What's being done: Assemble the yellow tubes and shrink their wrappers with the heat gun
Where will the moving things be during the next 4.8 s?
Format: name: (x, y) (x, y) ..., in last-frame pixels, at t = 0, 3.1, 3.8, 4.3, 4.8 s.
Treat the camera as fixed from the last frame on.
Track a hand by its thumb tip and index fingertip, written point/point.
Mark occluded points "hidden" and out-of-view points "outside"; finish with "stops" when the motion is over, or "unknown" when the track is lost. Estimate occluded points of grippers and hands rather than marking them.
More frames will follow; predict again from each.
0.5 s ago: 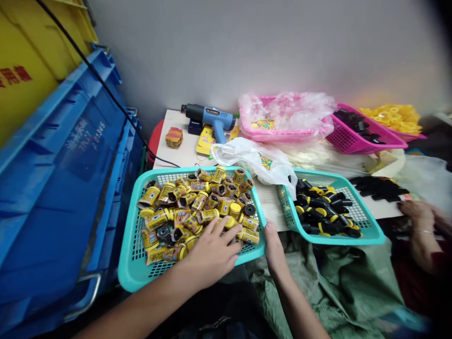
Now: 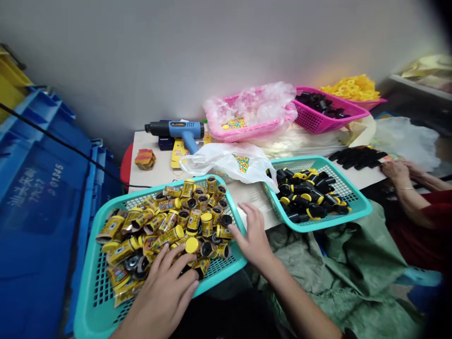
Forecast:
teal basket of yellow wrapped tubes: (161, 249) (145, 222) stops
stack of yellow and red wrappers: (145, 159) (190, 241) (188, 247) (249, 201) (242, 201)
orange wrapper bundle piece: hidden (186, 252) (173, 247) (175, 152) hidden
left hand: (192, 282)/(197, 281) (178, 256)/(167, 218) (197, 247)/(182, 214) (193, 146)/(178, 145) unknown
right hand: (229, 226)/(233, 210) (194, 254)/(185, 223) (200, 281)/(190, 238) (268, 201)/(243, 183) (261, 204)/(252, 195)

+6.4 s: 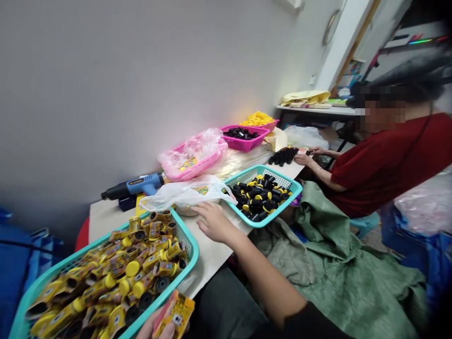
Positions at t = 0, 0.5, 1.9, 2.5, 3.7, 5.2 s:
teal basket of black tubes: (260, 195) (247, 216) (233, 219) stops
stack of yellow and red wrappers: (181, 314) (197, 309) (165, 323) (199, 254) (200, 219) (200, 219)
yellow printed wrapper sleeve: hidden hidden hidden hidden (201, 271) (186, 289)
right hand: (207, 220)/(199, 210) (244, 256)/(239, 250) (194, 313)/(197, 315) (213, 244)/(205, 237) (201, 268)/(207, 246) (208, 270)/(204, 259)

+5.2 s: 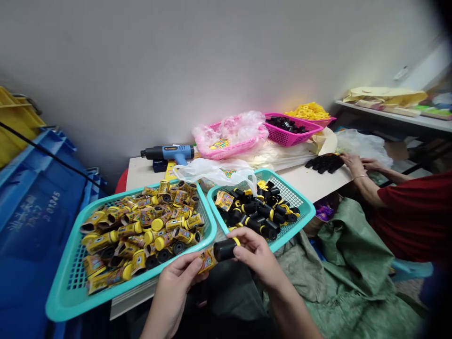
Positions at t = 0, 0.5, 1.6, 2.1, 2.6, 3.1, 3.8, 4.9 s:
yellow printed wrapper sleeve: (206, 260) (203, 269) hidden hidden hidden hidden hidden hidden
black tube with yellow cap: (226, 249) (211, 266) hidden hidden hidden hidden hidden hidden
yellow printed wrapper sleeve: hidden hidden hidden (216, 219) (206, 253) (194, 253) (198, 266) (192, 260)
black tube with yellow cap: hidden hidden hidden hidden hidden (243, 214) (214, 254) (199, 260)
left hand: (203, 258)/(204, 254) (211, 268)/(209, 256) unknown
right hand: (233, 252)/(228, 240) (218, 272)/(212, 254) (226, 198)/(228, 197) (223, 214)/(224, 222) (235, 215)/(236, 214) (238, 217)/(236, 210) (220, 255)/(214, 245) (215, 249)/(200, 244)

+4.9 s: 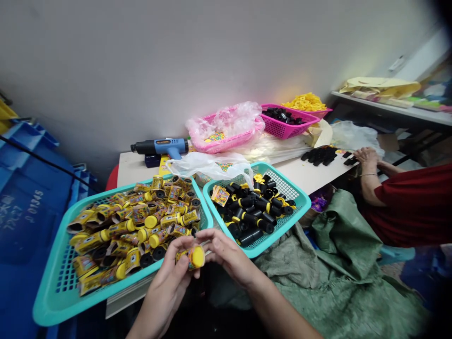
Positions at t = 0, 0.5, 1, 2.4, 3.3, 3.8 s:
yellow printed wrapper sleeve: hidden hidden (221, 193) (193, 253) (176, 259) (180, 260)
black tube with yellow cap: hidden hidden hidden (228, 234) (208, 278) (201, 290)
left hand: (186, 252)/(191, 241) (165, 233)/(156, 218) (165, 244)/(164, 232) (185, 250)/(185, 246) (167, 255)/(164, 252) (171, 257)/(169, 253)
right hand: (210, 246)/(195, 240) (222, 196)/(223, 195) (223, 191)/(226, 193) (229, 243)/(232, 223) (211, 275)/(200, 275) (200, 293)/(189, 290)

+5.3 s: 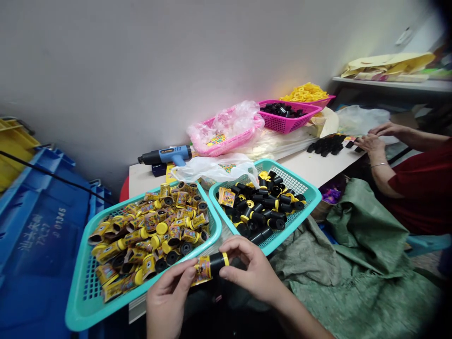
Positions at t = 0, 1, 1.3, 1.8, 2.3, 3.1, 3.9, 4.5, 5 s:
yellow printed wrapper sleeve: hidden hidden (226, 195) (215, 221) (207, 261) (199, 263) (205, 271) (207, 271) hidden
black tube with yellow cap: hidden hidden hidden hidden hidden (216, 247) (211, 268) (212, 268) hidden
left hand: (193, 267)/(191, 262) (182, 241)/(174, 227) (176, 250)/(176, 236) (192, 249)/(185, 233) (204, 258)/(199, 252) (188, 261)/(193, 254) (218, 273)/(211, 260) (223, 272)/(214, 261) unknown
right hand: (219, 274)/(220, 255) (229, 201)/(229, 203) (228, 196)/(233, 196) (227, 217)/(228, 225) (239, 213)/(232, 212) (225, 250)/(221, 234) (220, 258)/(206, 256) (221, 263)/(212, 258) (252, 209)/(259, 206)

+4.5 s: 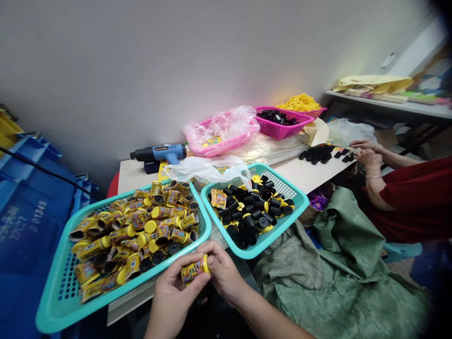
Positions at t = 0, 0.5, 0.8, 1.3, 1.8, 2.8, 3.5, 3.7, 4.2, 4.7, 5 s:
yellow printed wrapper sleeve: hidden hidden hidden (225, 189) (194, 249) (186, 267) (188, 273) (189, 270) (190, 293) hidden hidden
black tube with yellow cap: hidden hidden hidden hidden hidden (203, 251) (196, 270) (196, 267) (197, 292) hidden hidden
right hand: (207, 262)/(199, 258) (242, 211)/(249, 208) (220, 200)/(222, 196) (227, 192)/(235, 201) (222, 225)/(226, 229) (209, 248)/(205, 242) (203, 284)/(198, 259) (207, 259)/(195, 250) (206, 291)/(189, 269) (261, 206)/(262, 200) (252, 199)/(245, 198)

